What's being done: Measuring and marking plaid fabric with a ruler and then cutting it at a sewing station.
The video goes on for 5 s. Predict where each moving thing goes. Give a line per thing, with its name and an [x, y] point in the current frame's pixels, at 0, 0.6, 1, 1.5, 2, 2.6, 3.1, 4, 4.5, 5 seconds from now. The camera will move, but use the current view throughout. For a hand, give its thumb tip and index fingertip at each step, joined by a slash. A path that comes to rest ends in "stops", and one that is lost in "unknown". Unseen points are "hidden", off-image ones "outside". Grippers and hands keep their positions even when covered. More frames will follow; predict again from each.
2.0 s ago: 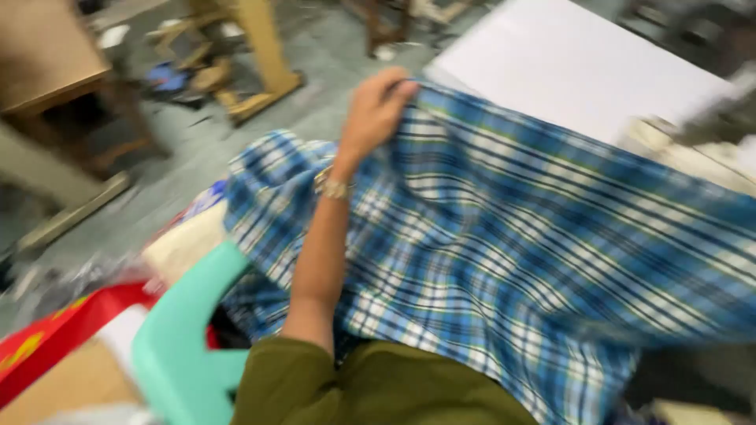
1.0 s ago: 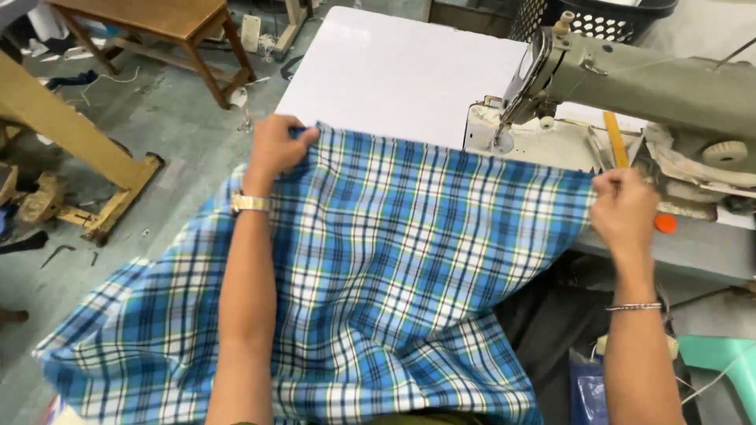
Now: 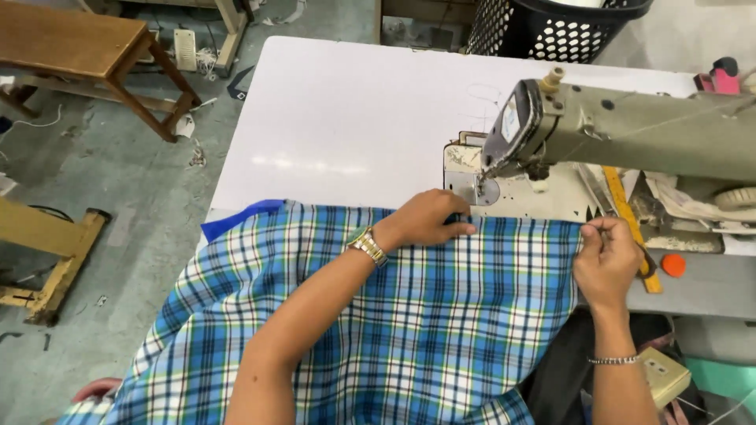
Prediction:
blue plaid fabric: [372, 325] [394, 304] [397, 304] [397, 310] [396, 327] [402, 315] [402, 311] [399, 313] [383, 316] [379, 333]
left hand: [480, 233]/[455, 231] [476, 220]/[451, 228] [471, 219]/[455, 225] [475, 221]/[459, 227] [473, 222]/[465, 224] [466, 224]/[466, 222] [463, 225]/[467, 222] [462, 222]/[464, 219] [468, 218]/[461, 222] [467, 219]/[453, 225]
right hand: [593, 223]/[592, 229] [588, 231]/[588, 231] [586, 235]/[584, 231] [595, 229]/[591, 234] [594, 222]/[592, 232] [592, 230]/[590, 227] [587, 230]/[590, 234] [595, 231]/[590, 234] [579, 228]/[592, 207] [477, 224]/[490, 231]

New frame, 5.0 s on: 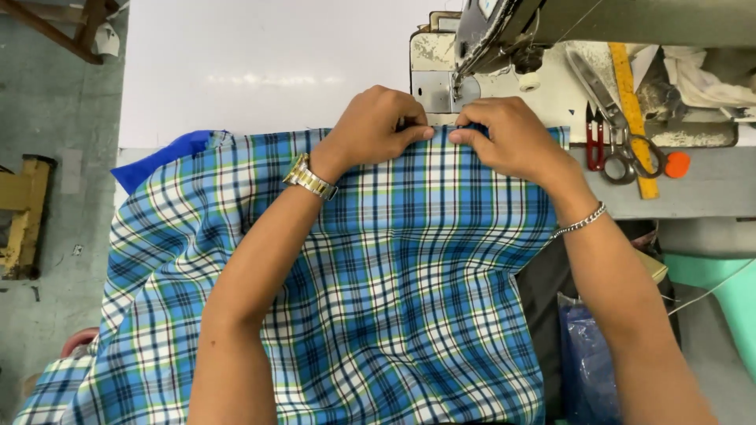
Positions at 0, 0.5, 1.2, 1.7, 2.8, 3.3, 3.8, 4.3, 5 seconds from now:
blue plaid fabric: [343, 272] [353, 266] [357, 248] [351, 255] [350, 244] stops
left hand: [436, 133]/[420, 141] [444, 106]/[427, 117] [446, 104]/[429, 110] [443, 100]/[426, 107] [446, 98]/[432, 103] [446, 99]/[435, 106] [441, 97]/[437, 106] [437, 100]/[434, 106] [438, 94]/[432, 98]
right hand: [449, 137]/[464, 145] [466, 111]/[479, 119] [473, 103]/[480, 103] [471, 98]/[483, 103] [474, 110]/[483, 104] [470, 110]/[481, 104] [470, 111]/[487, 105] [468, 107]/[489, 106] [471, 102]/[490, 100]

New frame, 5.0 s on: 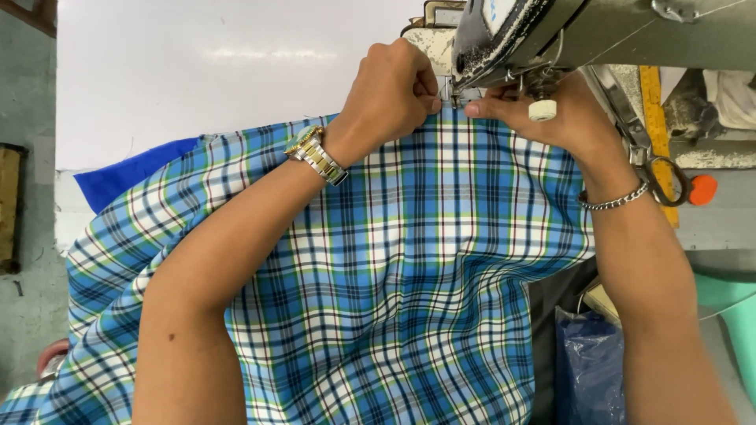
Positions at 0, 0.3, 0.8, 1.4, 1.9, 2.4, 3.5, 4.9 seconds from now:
blue plaid fabric: [331, 266] [330, 262] [328, 264] [328, 261] [331, 277] [325, 277] [323, 288] [322, 277]
yellow ruler: [658, 130] [658, 130] [658, 130] [658, 130] [658, 130] [658, 130] [658, 130] [508, 245]
left hand: [435, 98]/[428, 104] [429, 97]/[427, 105] [428, 93]/[427, 104] [437, 92]/[428, 101] [271, 148]/[208, 168] [228, 98]/[189, 126] [454, 240]/[436, 150] [429, 168]/[428, 120]
right hand: [472, 110]/[494, 108] [471, 108]/[497, 109] [470, 109]/[497, 106] [467, 106]/[495, 107] [520, 122]/[552, 122] [494, 211]/[504, 150] [661, 221]/[671, 218] [530, 351]/[523, 326]

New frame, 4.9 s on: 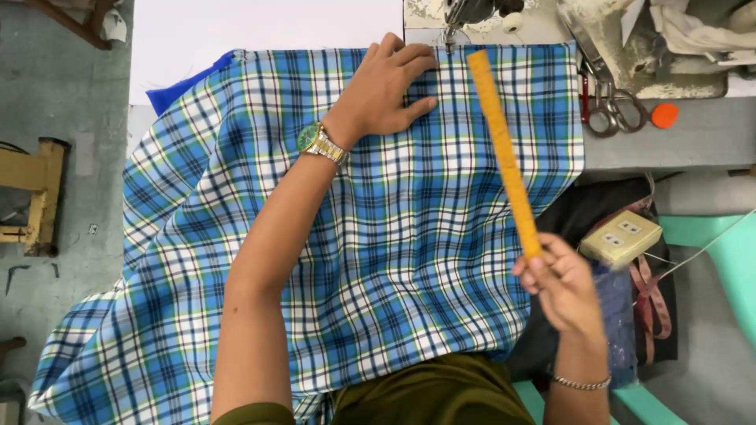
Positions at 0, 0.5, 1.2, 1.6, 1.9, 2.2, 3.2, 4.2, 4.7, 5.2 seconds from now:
yellow ruler: [506, 156] [444, 169] [448, 139] [445, 138] [445, 134] stops
right hand: [531, 260]/[525, 243] [447, 268]/[432, 267] [479, 238]/[471, 260] [451, 252]/[453, 268] [454, 248]/[458, 265] stops

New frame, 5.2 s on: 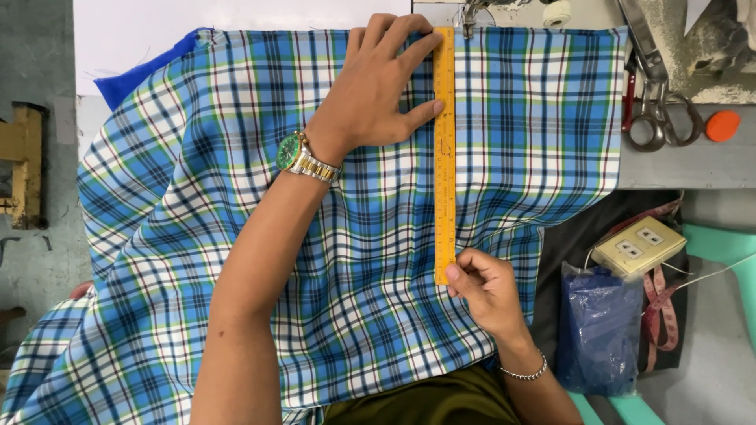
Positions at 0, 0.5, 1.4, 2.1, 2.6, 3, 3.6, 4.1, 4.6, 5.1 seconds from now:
orange tailor's chalk: [722, 126] [722, 126] [722, 126] [630, 121] [492, 84] [492, 85] [484, 89] [481, 92] [480, 96] [477, 97]
left hand: [445, 106]/[440, 40] [448, 121]/[440, 39] [441, 112]/[440, 34] stops
right hand: [448, 270]/[455, 287] [446, 271]/[453, 287] [684, 150]/[686, 160] [635, 119]/[657, 114] [489, 83]/[490, 77] [490, 83]/[496, 66] [477, 84]/[481, 72] [475, 88]/[477, 73] [475, 90]/[471, 79] [471, 92]/[466, 80]

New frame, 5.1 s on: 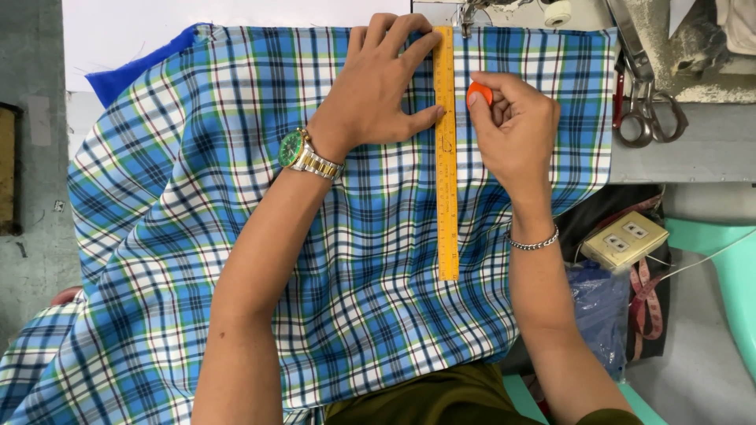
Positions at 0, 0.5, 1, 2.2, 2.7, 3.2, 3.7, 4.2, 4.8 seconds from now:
orange tailor's chalk: [480, 94] [490, 81] [476, 92] [484, 96] [515, 78] [691, 104] stops
right hand: [473, 90]/[468, 78] [493, 87]/[491, 63] [484, 87]/[469, 76] [486, 93]/[474, 82] [516, 76]/[517, 60] [705, 106]/outside [450, 224]/[443, 240] [447, 223]/[451, 246] [450, 222]/[448, 239]

